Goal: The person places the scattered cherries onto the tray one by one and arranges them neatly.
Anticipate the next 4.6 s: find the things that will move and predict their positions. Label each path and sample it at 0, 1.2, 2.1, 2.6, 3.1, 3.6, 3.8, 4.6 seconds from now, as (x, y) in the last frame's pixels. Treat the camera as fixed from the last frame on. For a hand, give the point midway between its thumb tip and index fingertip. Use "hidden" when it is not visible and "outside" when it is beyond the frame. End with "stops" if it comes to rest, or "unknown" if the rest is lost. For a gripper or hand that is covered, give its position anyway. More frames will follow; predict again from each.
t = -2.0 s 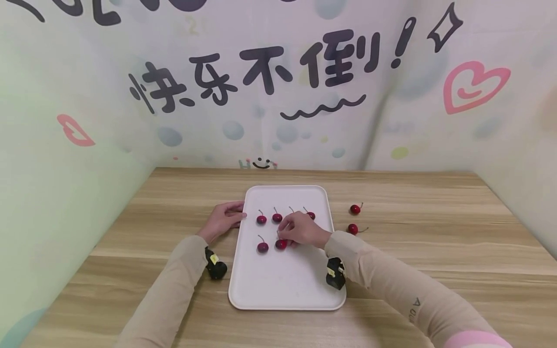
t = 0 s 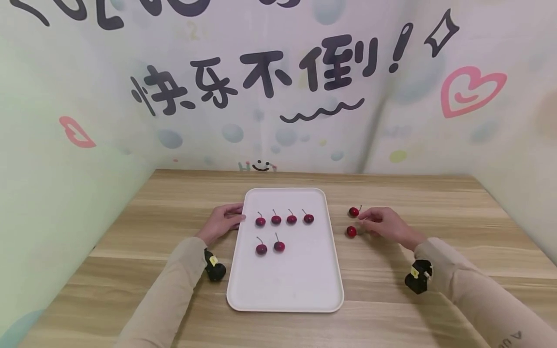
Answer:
red cherry with stem: (351, 232) (351, 232) (350, 233) (347, 229) (348, 227) (349, 226) (346, 228) (333, 232)
right hand: (359, 222) (354, 235) (355, 235) (353, 232) (351, 225) (349, 223) (347, 222) (336, 221)

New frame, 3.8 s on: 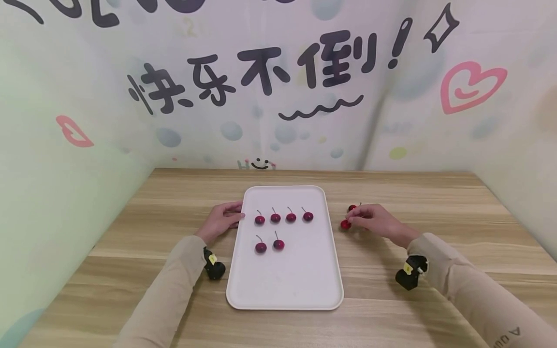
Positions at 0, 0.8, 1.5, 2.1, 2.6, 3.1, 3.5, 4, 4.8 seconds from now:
red cherry with stem: (346, 225) (333, 229) (312, 238) (298, 242) stops
right hand: (346, 219) (336, 218) (309, 226) (295, 231) stops

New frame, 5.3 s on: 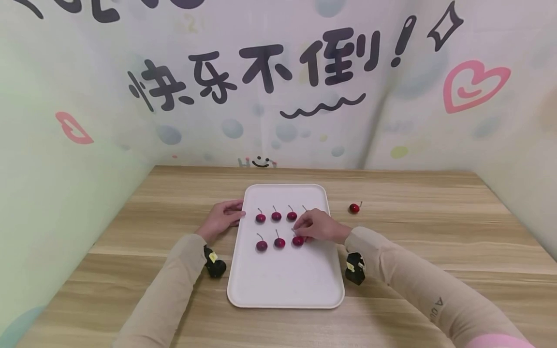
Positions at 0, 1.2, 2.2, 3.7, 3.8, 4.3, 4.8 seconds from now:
right hand: (294, 232) (344, 201) (360, 201) (354, 204) (354, 205) (353, 204) (349, 202)

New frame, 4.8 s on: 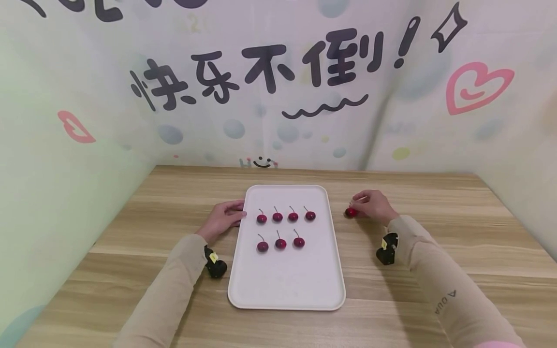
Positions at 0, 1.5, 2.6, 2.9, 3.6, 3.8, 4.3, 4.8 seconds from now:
red cherry with stem: (350, 213) (347, 217) (352, 223) (355, 226) (352, 226) (352, 226) (353, 226) (348, 228)
right hand: (350, 204) (343, 210) (341, 216) (341, 217) (343, 218) (342, 217) stops

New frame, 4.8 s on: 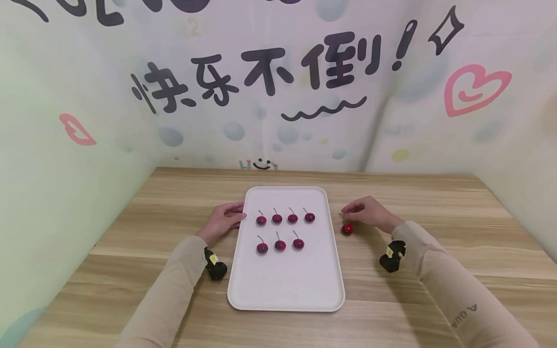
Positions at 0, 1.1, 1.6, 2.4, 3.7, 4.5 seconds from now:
red cherry with stem: (347, 229) (351, 230) (336, 235) (317, 245) stops
right hand: (343, 215) (344, 216) (330, 219) (313, 229) stops

